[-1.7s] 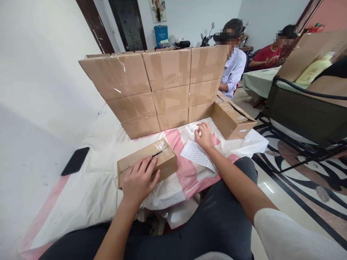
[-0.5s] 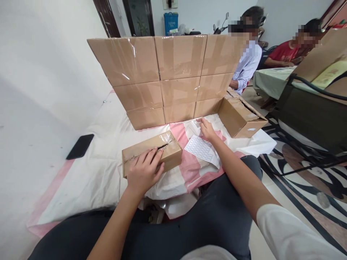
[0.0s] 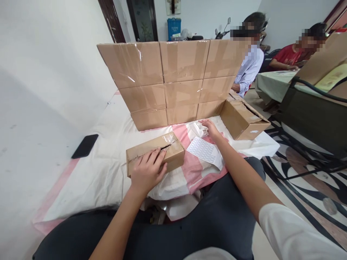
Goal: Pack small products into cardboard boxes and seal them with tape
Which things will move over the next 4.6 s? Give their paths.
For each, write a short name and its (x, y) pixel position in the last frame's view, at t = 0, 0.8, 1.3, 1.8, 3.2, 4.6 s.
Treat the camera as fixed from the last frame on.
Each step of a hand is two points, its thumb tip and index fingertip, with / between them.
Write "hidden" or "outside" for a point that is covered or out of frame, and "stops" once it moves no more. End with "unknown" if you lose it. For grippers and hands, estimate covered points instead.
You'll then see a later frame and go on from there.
piece of clear tape: hidden (192, 127) (177, 141) (167, 152) (166, 156) (123, 156)
left hand: (163, 163)/(164, 151) (163, 163)/(164, 151) (165, 165)/(164, 153) (154, 159)/(157, 162) (161, 164)/(163, 162) (134, 163)/(131, 156)

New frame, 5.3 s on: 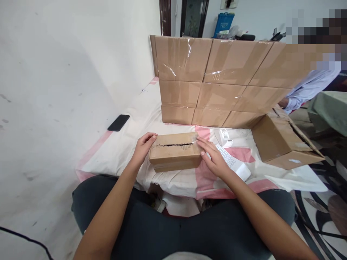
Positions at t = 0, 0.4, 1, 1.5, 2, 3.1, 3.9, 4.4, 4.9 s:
white label sticker sheet: (233, 162) (233, 162) (218, 164) (216, 168) (191, 185) (191, 181) (188, 178) stops
left hand: (157, 136)/(157, 137) (153, 159)/(151, 133) (156, 159)/(147, 128) (164, 157)/(167, 145) (199, 187)/(197, 168) (192, 172)/(194, 170) (192, 172)/(190, 160) (189, 173)/(191, 159) (193, 174)/(185, 171)
right hand: (203, 151)/(197, 141) (217, 157)/(221, 146) (217, 152)/(216, 149) (211, 163)/(211, 165) (198, 180)/(200, 182) (196, 174)/(193, 177) (195, 174)/(193, 175) (193, 170)/(194, 176) (194, 171)/(192, 175)

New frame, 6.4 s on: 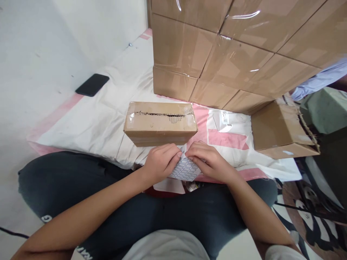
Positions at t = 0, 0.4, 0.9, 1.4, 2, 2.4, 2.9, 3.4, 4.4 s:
small closed cardboard box: (160, 123) (160, 123) (160, 123) (160, 123) (163, 123) (165, 124) (167, 126) (167, 138) (297, 167)
white label sticker sheet: (184, 168) (214, 148) (218, 146) stops
left hand: (179, 153)/(177, 159) (176, 149)/(176, 154) (176, 149)/(175, 153) (174, 150)/(175, 151) (148, 117)/(142, 109) (145, 117)/(140, 109) (143, 112)/(141, 106) (135, 113)/(140, 107) (150, 126)/(150, 123)
right hand: (190, 157)/(186, 161) (220, 135)/(219, 138) (192, 146)/(186, 145) (210, 136)/(207, 136) (197, 154)/(192, 154) (193, 128)/(188, 129) (187, 141)/(192, 116) (185, 170)/(199, 135) (300, 186)/(339, 193)

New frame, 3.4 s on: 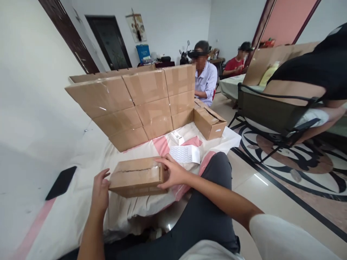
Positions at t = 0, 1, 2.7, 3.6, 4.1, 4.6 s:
small closed cardboard box: (138, 177) (224, 135) (245, 133) (214, 123) (207, 118) (206, 117)
left hand: (106, 177)/(109, 171) (126, 178)/(126, 176) stops
right hand: (160, 189)/(155, 160) (227, 145)/(242, 135) (242, 144)/(258, 135) (214, 130)/(226, 125) (207, 125)/(220, 118) (204, 122)/(218, 116)

